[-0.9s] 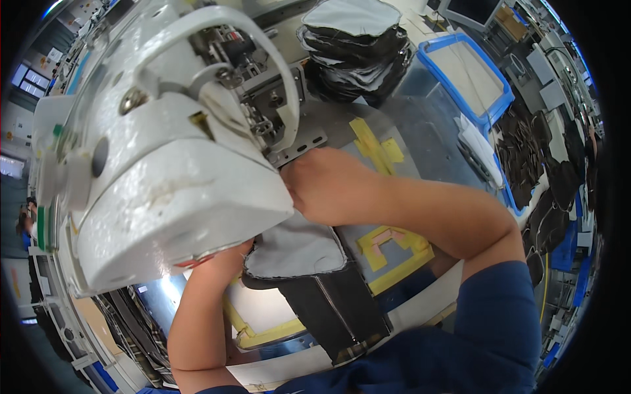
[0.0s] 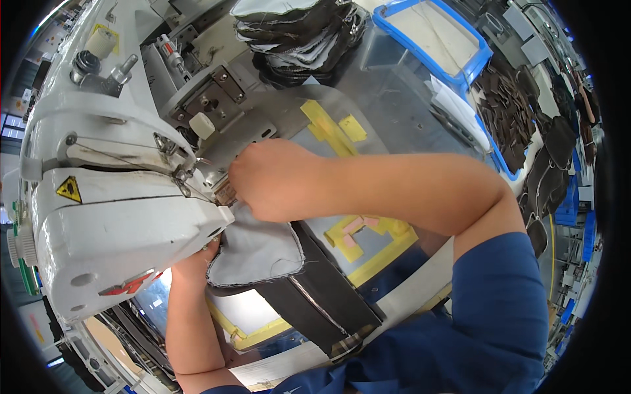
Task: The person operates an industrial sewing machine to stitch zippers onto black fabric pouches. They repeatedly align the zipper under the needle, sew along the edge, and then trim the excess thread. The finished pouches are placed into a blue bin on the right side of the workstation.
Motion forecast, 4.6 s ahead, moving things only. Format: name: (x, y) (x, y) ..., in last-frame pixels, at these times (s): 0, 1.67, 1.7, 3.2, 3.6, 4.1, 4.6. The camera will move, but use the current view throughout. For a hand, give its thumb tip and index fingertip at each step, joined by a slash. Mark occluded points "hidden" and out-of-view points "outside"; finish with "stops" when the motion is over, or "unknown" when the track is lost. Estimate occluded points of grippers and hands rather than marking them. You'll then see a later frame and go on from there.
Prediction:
black zippered fabric panel with gray-lined pouch: (288, 280) (290, 263) (290, 263) (295, 266) (307, 279) stops
left hand: (219, 217)/(205, 209) (208, 226)/(206, 213) (208, 224)/(205, 212) (226, 285)/(206, 263) (296, 288)/(270, 252) (291, 290)/(263, 244) (291, 288)/(263, 244)
right hand: (259, 199)/(265, 193) (255, 192)/(269, 184) (255, 191)/(269, 183) (262, 187)/(276, 180) (263, 180)/(273, 172) (272, 184)/(256, 176) (271, 186)/(254, 178)

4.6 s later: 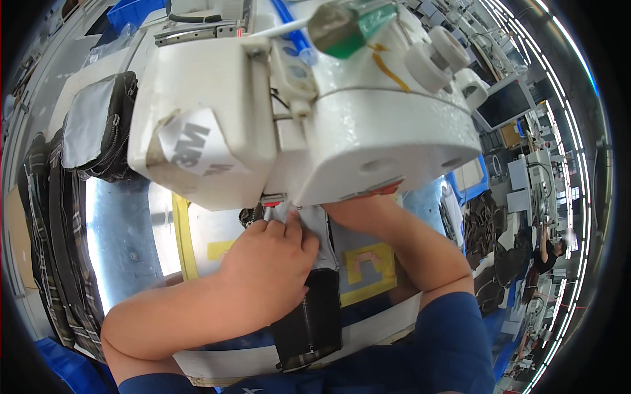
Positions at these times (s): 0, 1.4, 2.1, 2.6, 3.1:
black zippered fabric panel with gray-lined pouch: (315, 282) (322, 278) (328, 265) (229, 310) (243, 305)
left hand: (296, 286)/(297, 236) (308, 288)/(319, 235) (320, 268)/(333, 253) (35, 257)/(51, 260) unknown
right hand: (319, 194)/(310, 180) (328, 182)/(329, 179) (346, 194)/(347, 188) (339, 326)/(339, 305) (340, 287)/(346, 276)

